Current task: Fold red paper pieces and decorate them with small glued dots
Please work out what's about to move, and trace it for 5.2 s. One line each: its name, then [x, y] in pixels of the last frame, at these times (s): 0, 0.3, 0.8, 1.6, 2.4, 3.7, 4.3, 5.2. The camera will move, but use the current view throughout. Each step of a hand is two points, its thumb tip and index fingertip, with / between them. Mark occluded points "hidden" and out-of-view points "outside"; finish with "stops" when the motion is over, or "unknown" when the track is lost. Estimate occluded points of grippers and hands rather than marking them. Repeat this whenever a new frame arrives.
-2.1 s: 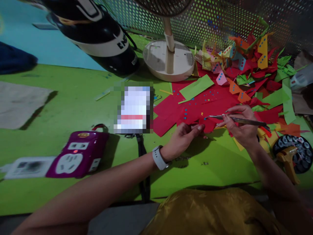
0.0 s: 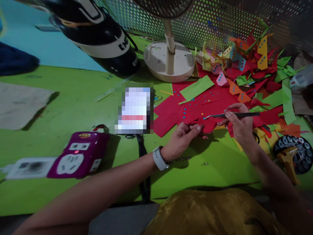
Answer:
metal tweezers: [233, 116] [233, 116] [233, 116] [233, 116] [233, 117] [232, 146] [229, 154] [229, 154]
folded red paper with blue dots: [197, 121] [197, 122] [197, 122] [197, 122] [197, 122] [194, 121] [201, 126] [203, 127]
left hand: [207, 126]/[202, 135] [206, 126]/[197, 135] [206, 126]/[198, 135] [207, 127]/[203, 137] [207, 127]/[201, 137] [206, 128]/[203, 127] [213, 136]/[211, 133] [214, 138]/[213, 134]
right hand: [224, 110]/[228, 110] [225, 111]/[228, 110] [224, 111]/[228, 110] [225, 111]/[228, 110] [224, 111]/[227, 110] [230, 144]/[220, 140] [212, 130]/[211, 127] [210, 131]/[211, 130]

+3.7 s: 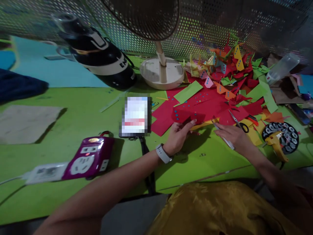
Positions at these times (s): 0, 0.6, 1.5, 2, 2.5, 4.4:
folded red paper with blue dots: [187, 117] [193, 120] stops
left hand: [197, 120]/[196, 122] [204, 126]/[203, 127] [205, 128]/[206, 127] [204, 128]/[203, 126] [205, 128]/[206, 126] [200, 125]/[196, 125]
right hand: [223, 135]/[213, 133] [203, 122]/[202, 120] [202, 124]/[203, 124] [204, 124]/[203, 123] [203, 124]/[203, 124] [284, 131]/[278, 141]

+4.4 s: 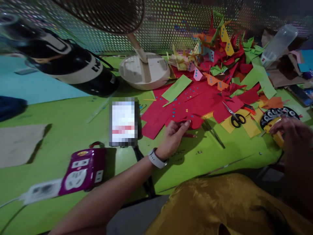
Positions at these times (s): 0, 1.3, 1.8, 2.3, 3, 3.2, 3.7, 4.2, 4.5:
folded red paper with blue dots: [186, 119] [182, 117] [180, 115] [177, 115] [178, 115] stops
yellow hot glue gun: [277, 133] [285, 127] [232, 114] [210, 126] [207, 125] [206, 124] stops
left hand: [191, 122]/[188, 123] [190, 121]/[185, 124] [189, 119]/[189, 124] [189, 117]/[192, 126] [191, 120]/[194, 124] [191, 121]/[195, 124] [192, 121]/[194, 126] [190, 121]/[193, 125] [190, 120]/[192, 124]
right hand: [283, 118]/[277, 128] [279, 132]/[290, 131] [224, 127]/[229, 127] [205, 138]/[211, 134] [204, 135]/[211, 131] [203, 133]/[211, 131] [203, 132]/[211, 132] [203, 134]/[211, 134] [206, 134]/[212, 131]

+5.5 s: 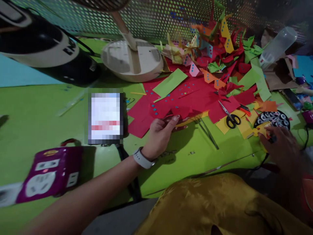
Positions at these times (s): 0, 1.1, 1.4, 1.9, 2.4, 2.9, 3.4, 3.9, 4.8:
metal tweezers: [208, 133] [209, 102] [209, 101] [200, 76] [187, 87] [190, 87] [188, 88] [187, 90] [186, 90]
folded red paper with blue dots: [171, 114] [173, 117] [175, 117] [178, 118] [176, 114] stops
yellow hot glue gun: [264, 131] [253, 131] stops
left hand: [181, 116]/[180, 120] [184, 121]/[189, 123] [186, 122]/[192, 126] [188, 124]/[193, 131] [186, 121]/[191, 127] stops
right hand: [258, 133]/[262, 129] [200, 103]/[201, 104] [198, 107]/[201, 111] [184, 76]/[187, 83] [179, 85]/[186, 88] [181, 86]/[186, 88] [179, 88]/[183, 90] [177, 91]/[180, 93] [177, 90]/[180, 93]

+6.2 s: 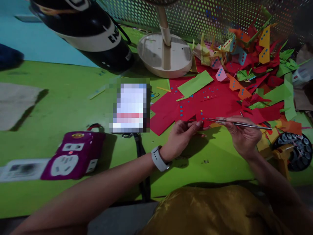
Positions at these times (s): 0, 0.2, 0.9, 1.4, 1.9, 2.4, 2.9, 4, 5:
metal tweezers: [238, 123] [238, 120] [237, 118] [237, 117] [237, 117] [237, 117] [237, 117] [237, 117] [239, 147]
left hand: [205, 122]/[202, 129] [205, 123]/[203, 129] [206, 124]/[205, 130] [207, 125]/[205, 133] [207, 126]/[206, 131] [207, 126]/[207, 124] [208, 125]/[207, 132] [208, 125]/[205, 134] [202, 123]/[196, 123]
right hand: [224, 123]/[224, 120] [224, 121]/[225, 119] [227, 116]/[228, 116] [226, 117]/[228, 116] [228, 114]/[227, 116] [227, 115]/[227, 116] [228, 114]/[227, 116] [227, 115]/[226, 116] [232, 146]/[222, 141]

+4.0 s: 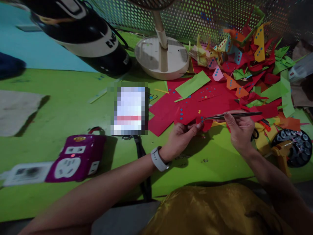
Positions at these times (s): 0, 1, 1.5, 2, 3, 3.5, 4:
metal tweezers: [234, 116] [237, 145] [227, 150] stops
yellow hot glue gun: [281, 153] [281, 153] [281, 153] [281, 150] hidden hidden [228, 129]
left hand: [206, 124]/[204, 134] [200, 122]/[194, 123] [202, 122]/[195, 130] [199, 120]/[199, 120] [203, 121]/[200, 126] stops
right hand: [223, 114]/[223, 115] [229, 144]/[220, 139] [271, 155]/[278, 143] [276, 159]/[289, 155] unknown

